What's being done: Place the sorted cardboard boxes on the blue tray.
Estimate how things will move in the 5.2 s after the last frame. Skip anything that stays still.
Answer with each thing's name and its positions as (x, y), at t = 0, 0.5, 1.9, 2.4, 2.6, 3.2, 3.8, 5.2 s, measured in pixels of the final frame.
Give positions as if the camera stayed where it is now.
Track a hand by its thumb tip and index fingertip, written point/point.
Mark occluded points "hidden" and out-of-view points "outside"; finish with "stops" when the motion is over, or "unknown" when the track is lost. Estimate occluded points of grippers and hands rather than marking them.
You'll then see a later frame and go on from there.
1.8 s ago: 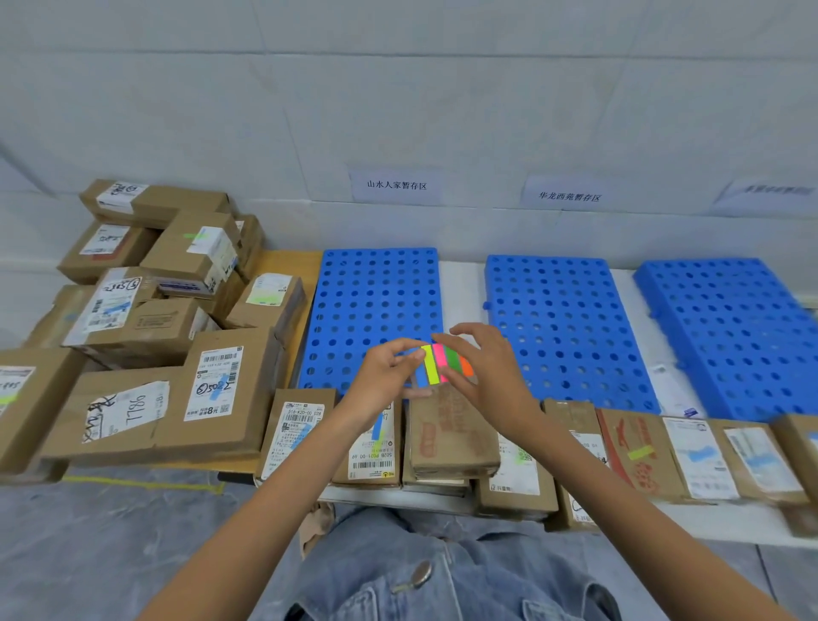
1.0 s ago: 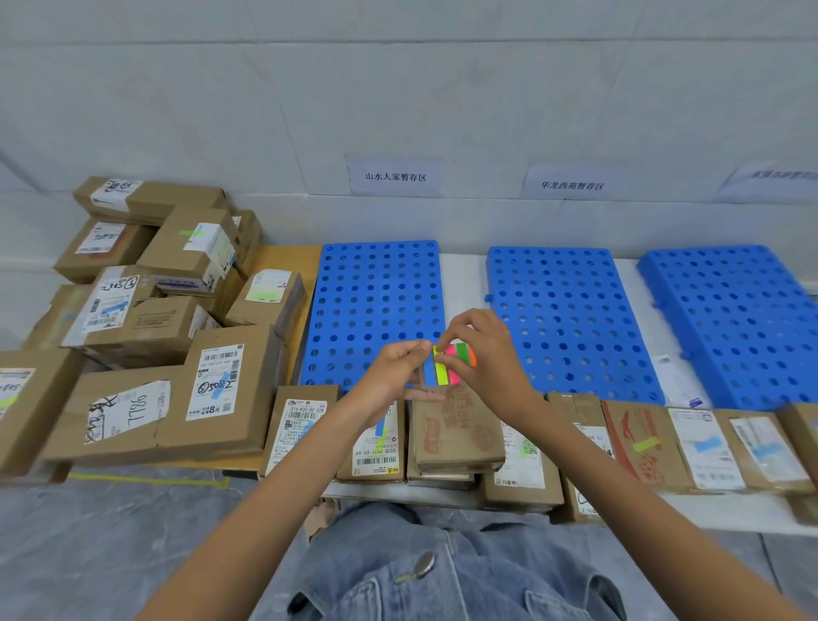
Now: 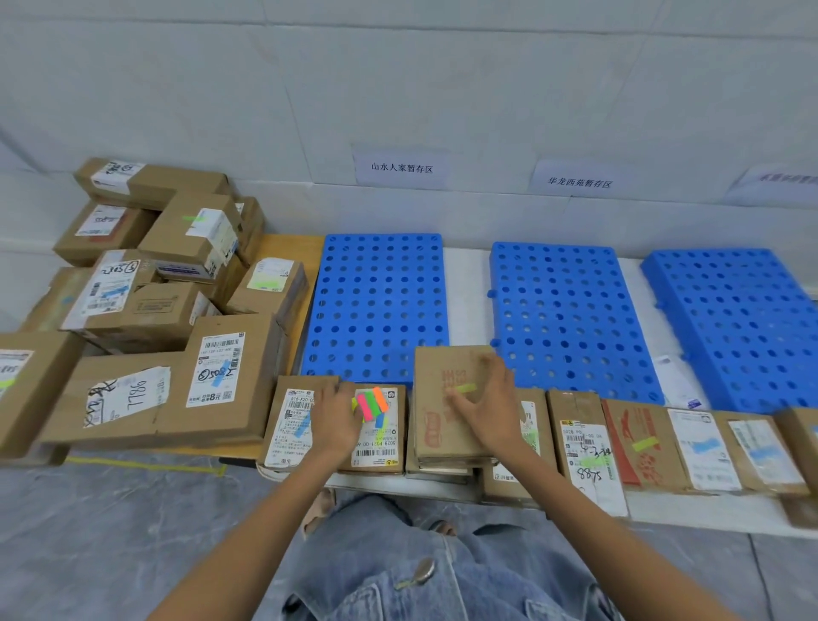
multicolored sticky tab pad: (371, 405) (362, 406) (362, 406) (362, 406) (362, 406) (362, 406) (362, 411) (336, 401)
flat cardboard box with red print: (454, 402) (411, 330) (280, 230) stops
long narrow cardboard box: (152, 183) (152, 183) (136, 162) (94, 108) (88, 76) (436, 335) (473, 404) (457, 404)
left hand: (358, 403)/(354, 393) (381, 320)/(376, 305) (96, 168)/(84, 158) (42, 124)/(28, 118) (28, 95)/(11, 92) (350, 332)/(338, 316) (361, 413)/(350, 388) (347, 418)/(347, 392)
right hand: (448, 389)/(479, 357) (432, 308)/(449, 275) (228, 184)/(225, 185) (205, 120)/(210, 117) (231, 95)/(237, 93) (525, 313)/(537, 310) (551, 385)/(563, 378) (516, 379)/(518, 378)

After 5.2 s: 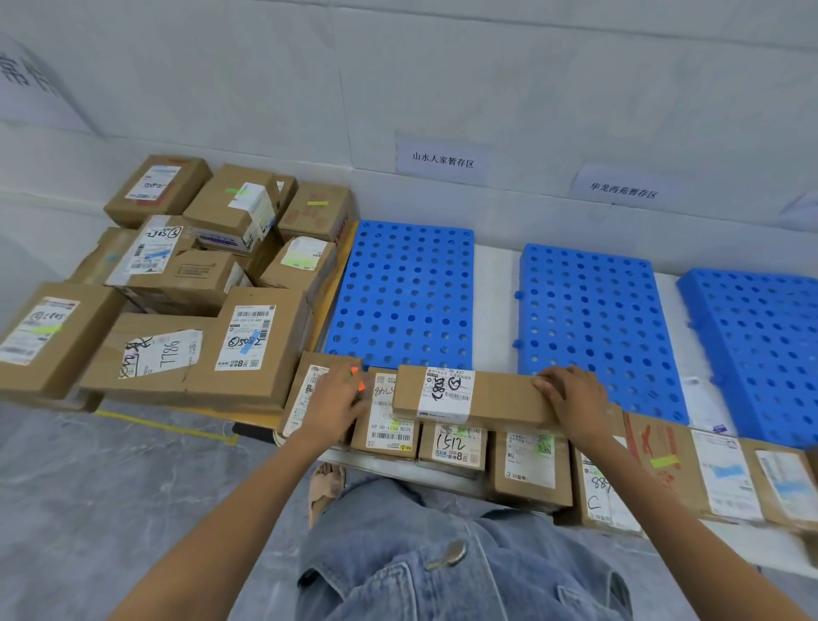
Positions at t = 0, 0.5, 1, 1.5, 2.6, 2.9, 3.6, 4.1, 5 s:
multicolored sticky tab pad: (357, 382) hidden hidden hidden (333, 382) stops
long narrow cardboard box: (476, 398) (486, 400) (481, 396) (460, 397) (479, 408) (479, 408) (479, 408) (479, 408) (493, 393)
clear plastic sheet with blue tabs: hidden (392, 396) (389, 363) (435, 300) (493, 331) (498, 338) (426, 334) (433, 356) (378, 358)
left hand: (366, 399)/(368, 374) (380, 398)/(386, 366) (384, 370)/(391, 354) (427, 294)/(420, 285) (507, 343)/(516, 331) (504, 329)/(522, 337) (407, 343)/(420, 346) (414, 360)/(425, 366) (358, 374)/(366, 373)
right hand: (538, 380)/(540, 379) (550, 384)/(553, 384) (547, 384)/(548, 381) (513, 354)/(514, 345) (504, 320)/(500, 313) (498, 322)/(501, 322) (507, 375)/(509, 378) (479, 395)/(500, 387) (580, 381)/(586, 369)

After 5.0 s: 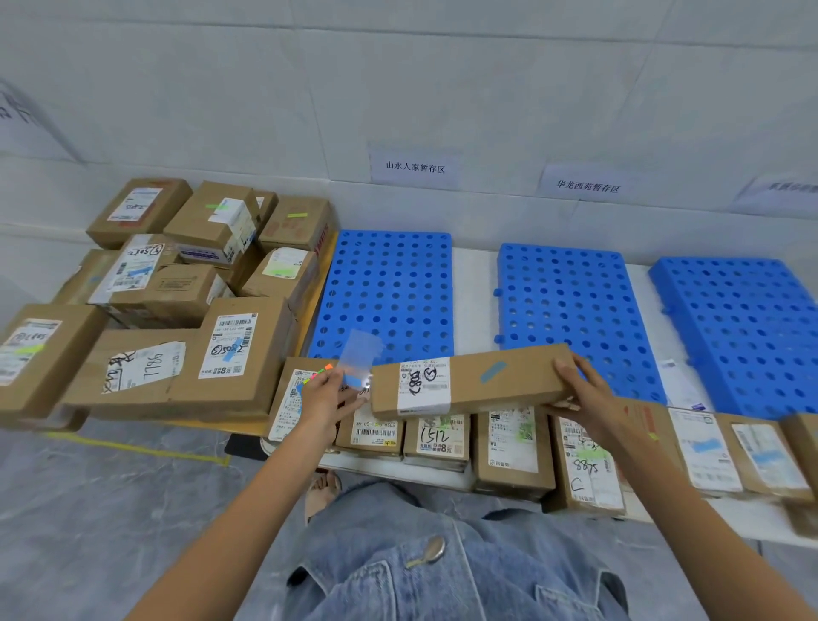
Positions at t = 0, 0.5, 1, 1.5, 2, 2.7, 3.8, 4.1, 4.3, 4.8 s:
long narrow cardboard box: (470, 380) (458, 323) (317, 215) (231, 126) (250, 178) (262, 186) stops
clear plastic sheet with blue tabs: (359, 356) (370, 413) stops
cardboard box with red markings and 5082 label: (139, 211) (139, 211) (139, 211) (139, 211) (139, 211) (126, 198) (391, 223) (445, 347) (444, 374) (439, 370)
left hand: (340, 372)/(348, 371) (348, 340)/(352, 338) (210, 213)/(208, 210) (140, 132)/(149, 122) (160, 177)/(172, 168) (87, 188)/(88, 184) (358, 228)/(335, 198) (414, 349)/(399, 323) (398, 371)/(397, 358) (372, 413)/(349, 378)
right hand: (554, 363)/(559, 353) (545, 324)/(544, 322) (410, 210)/(412, 207) (300, 121)/(308, 131) (282, 161)/(295, 143) (125, 195)/(125, 191) (410, 230)/(410, 196) (455, 347)/(463, 318) (454, 382)/(467, 346) (452, 377)/(469, 341)

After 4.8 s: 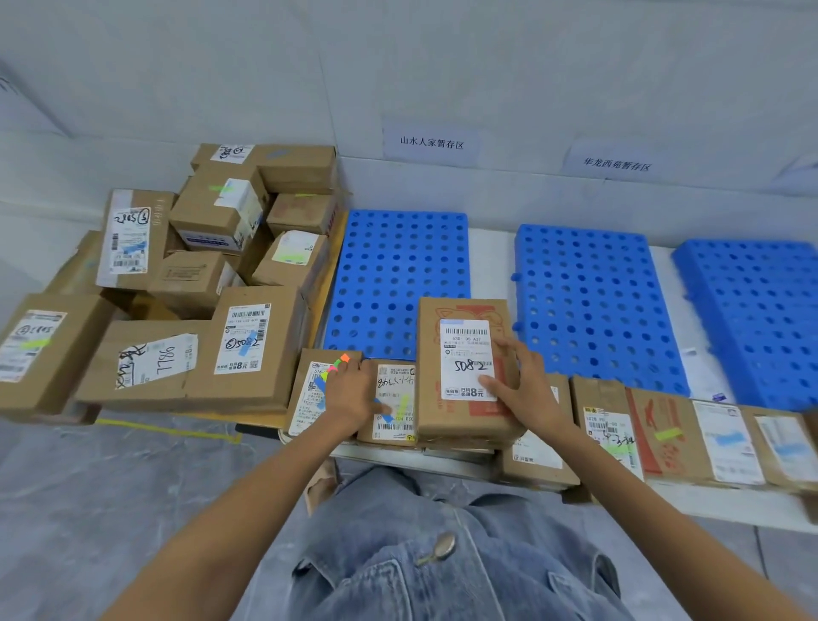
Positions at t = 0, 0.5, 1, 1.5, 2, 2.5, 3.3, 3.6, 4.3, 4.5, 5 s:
clear plastic sheet with blue tabs: (390, 408) (386, 405) (386, 410) (384, 421) (383, 432) (435, 321) (474, 304) (476, 318) (474, 336) (472, 341) (466, 339)
cardboard box with red markings and 5082 label: (465, 368) (464, 366) (465, 366) (465, 370) (466, 373) (478, 388) stops
left hand: (393, 407)/(368, 372) (393, 414)/(367, 374) (389, 418)/(370, 387) (383, 428)/(384, 397) (367, 454)/(372, 435) (390, 309)/(414, 298) (464, 320)/(463, 300) (463, 303)/(475, 309) (466, 299)/(480, 320) (467, 309)/(478, 324) (454, 309)/(467, 330)
right hand: (479, 377)/(496, 337) (481, 376)/(499, 336) (483, 375)/(502, 338) (484, 375)/(503, 340) (484, 375)/(504, 341) (451, 308)/(444, 294) (475, 298)/(471, 282) (466, 298)/(468, 297) (471, 313)/(469, 317) (467, 317)/(463, 317) (462, 325)/(461, 326)

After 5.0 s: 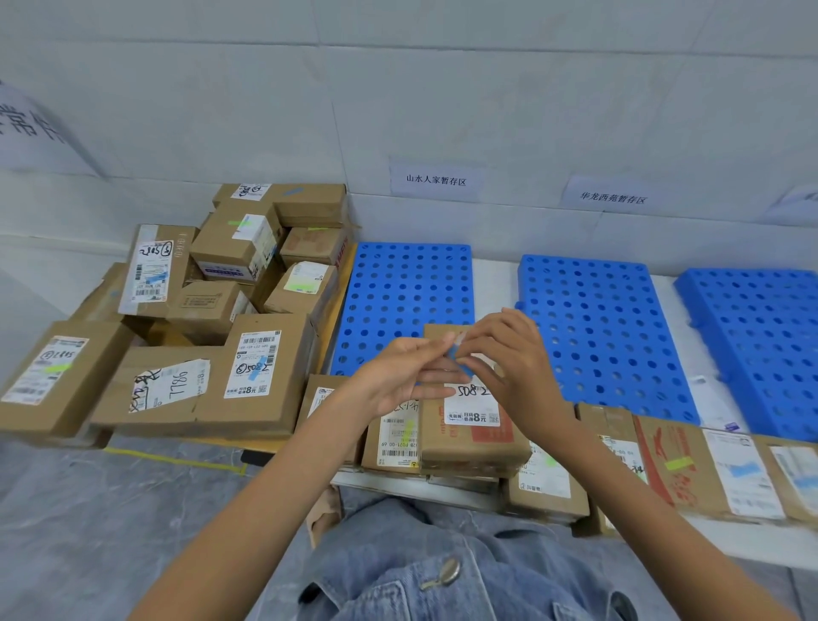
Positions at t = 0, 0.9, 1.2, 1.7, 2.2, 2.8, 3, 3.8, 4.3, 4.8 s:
clear plastic sheet with blue tabs: (465, 360) (400, 401) (399, 398) stops
cardboard box with red markings and 5082 label: (473, 407) (473, 407) (467, 389) (398, 287) (19, 48) (64, 147) (85, 170) (152, 222) (159, 229) (159, 229)
small cardboard box with white shipping label: hidden hidden hidden hidden hidden (158, 200) (158, 200) (158, 200) (182, 202) (179, 189)
left hand: (454, 332)/(467, 352) (390, 406)/(383, 393) (445, 376)/(433, 363) (403, 306)/(393, 286) (80, 88)/(86, 82) (70, 155)/(81, 157) (84, 179)/(95, 180) (136, 219)/(142, 219) (205, 242)/(215, 238) (195, 202)/(202, 192)
right hand: (462, 347)/(461, 348) (472, 377)/(473, 369) (481, 371)/(491, 358) (468, 299)/(452, 274) (166, 91)/(136, 53) (118, 160)/(115, 139) (122, 175)/(121, 156) (176, 220)/(176, 210) (208, 229)/(217, 233) (218, 218)/(223, 220)

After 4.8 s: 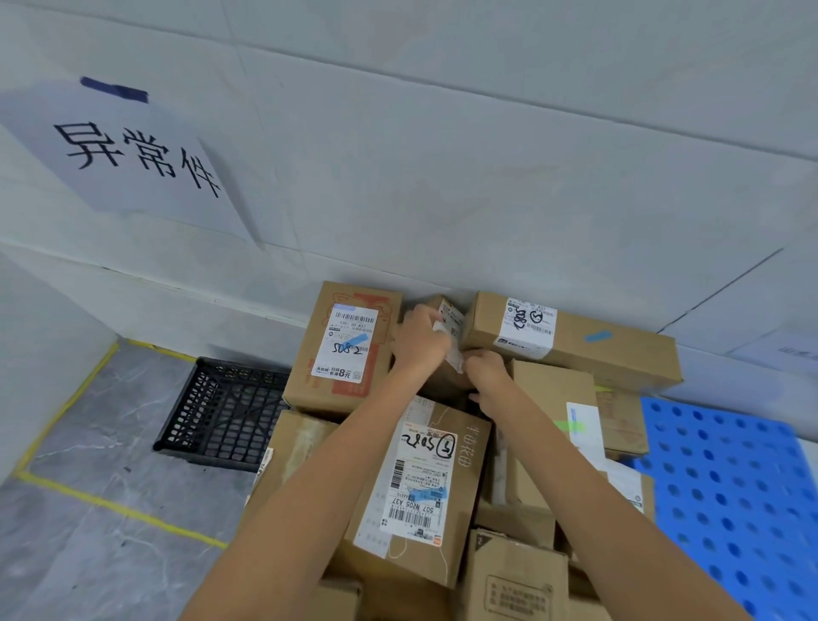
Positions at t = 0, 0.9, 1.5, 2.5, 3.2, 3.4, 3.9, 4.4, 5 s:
small cardboard box with white shipping label: (446, 339) outside outside outside outside outside outside stops
left hand: (437, 338)/(440, 316) (813, 574)/(735, 494) outside outside outside outside outside outside outside
right hand: (464, 364)/(457, 357) outside outside outside outside outside outside outside outside

